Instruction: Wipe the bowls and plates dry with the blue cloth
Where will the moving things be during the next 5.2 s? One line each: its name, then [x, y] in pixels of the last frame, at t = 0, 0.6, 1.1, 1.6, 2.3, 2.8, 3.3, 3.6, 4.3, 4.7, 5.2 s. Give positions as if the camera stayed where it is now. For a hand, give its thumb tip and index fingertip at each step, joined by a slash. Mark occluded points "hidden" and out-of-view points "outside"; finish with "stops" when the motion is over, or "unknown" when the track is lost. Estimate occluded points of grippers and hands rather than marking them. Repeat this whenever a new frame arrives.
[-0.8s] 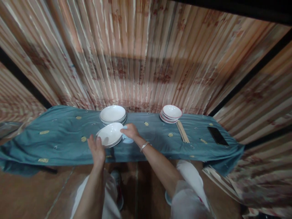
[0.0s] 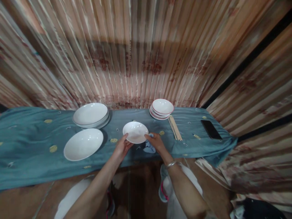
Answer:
light blue cloth: [149, 147] [137, 134] [138, 134] [133, 123] [143, 129] [137, 133] [135, 125] [132, 130] [134, 138] [132, 126] [147, 128]
left hand: [129, 133]/[131, 133] [132, 133]/[131, 130] [133, 133]/[130, 128] [133, 134]/[130, 128] [133, 134]/[130, 128] [132, 133]/[131, 129] [133, 135]/[132, 128] [128, 132]/[133, 130] [132, 133]/[131, 129] [134, 134]/[132, 129] [135, 135]/[133, 129]
right hand: [146, 135]/[150, 141] [140, 136]/[141, 127] [137, 143]/[132, 139] [133, 133]/[130, 125] [140, 138]/[138, 137] [135, 140]/[132, 137] [134, 132]/[135, 123] [133, 136]/[128, 131] [136, 144]/[133, 143] [135, 133]/[133, 125] [143, 136]/[141, 128]

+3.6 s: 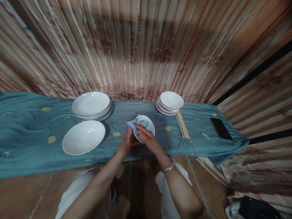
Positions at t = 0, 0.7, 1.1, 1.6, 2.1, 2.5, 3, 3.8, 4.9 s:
light blue cloth: [136, 125] [139, 134] [136, 120] [152, 123] [146, 134] [144, 135] [149, 125] [145, 133] [152, 136]
left hand: [132, 126]/[137, 124] [137, 128]/[135, 123] [138, 129]/[136, 123] stops
right hand: [138, 131]/[132, 125] [141, 140]/[137, 139] [140, 128]/[137, 119] [148, 131]/[145, 123] [147, 138]/[145, 141] [140, 136]/[136, 136] [141, 134]/[140, 126] [141, 140]/[141, 142] [150, 144]/[149, 142]

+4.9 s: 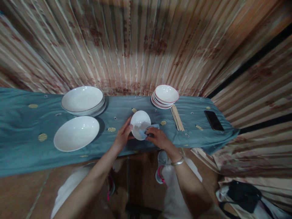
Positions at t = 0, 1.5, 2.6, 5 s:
light blue cloth: [148, 130] [134, 111] [142, 121] [124, 122]
left hand: [134, 124]/[132, 117] [133, 124]/[130, 117] [129, 123]/[128, 118] [122, 125]/[126, 120]
right hand: [146, 138]/[145, 136] [134, 116]/[131, 112] [138, 129]/[136, 130] [127, 125]/[121, 120]

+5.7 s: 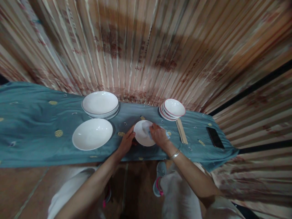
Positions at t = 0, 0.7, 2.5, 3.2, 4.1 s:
light blue cloth: [148, 130] [137, 133] [135, 128] [154, 128] [134, 129]
right hand: [153, 130]/[150, 130] [138, 136]/[132, 134] [138, 131]/[131, 125] [156, 133]/[154, 132] [137, 132]/[132, 126]

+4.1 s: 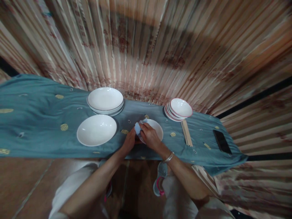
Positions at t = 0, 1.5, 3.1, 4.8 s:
light blue cloth: [138, 128] [164, 131] [157, 127] [159, 129]
left hand: [138, 128]/[141, 125] [144, 137]/[144, 126] [151, 129]/[150, 129] [149, 126]/[150, 126]
right hand: [141, 130]/[136, 124] [168, 130]/[163, 130] [166, 135]/[158, 129] [163, 124]/[160, 116]

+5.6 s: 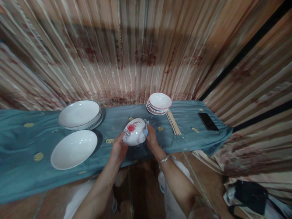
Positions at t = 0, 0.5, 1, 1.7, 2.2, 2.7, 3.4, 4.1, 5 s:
white bowl with red flower pattern: [135, 132] [139, 130] [135, 133] [136, 133] [138, 133] [137, 137] [136, 139] [131, 138] [127, 135]
light blue cloth: [146, 129] [148, 124] [138, 130] [140, 129] [147, 128] [145, 130] [142, 133] [134, 136] [136, 134]
left hand: [125, 130]/[129, 128] [132, 133]/[132, 131] [132, 130]/[133, 130] unknown
right hand: [148, 123]/[142, 124] [148, 118]/[144, 116] [139, 125]/[134, 117] [141, 123]/[136, 117] [147, 121]/[145, 126] unknown

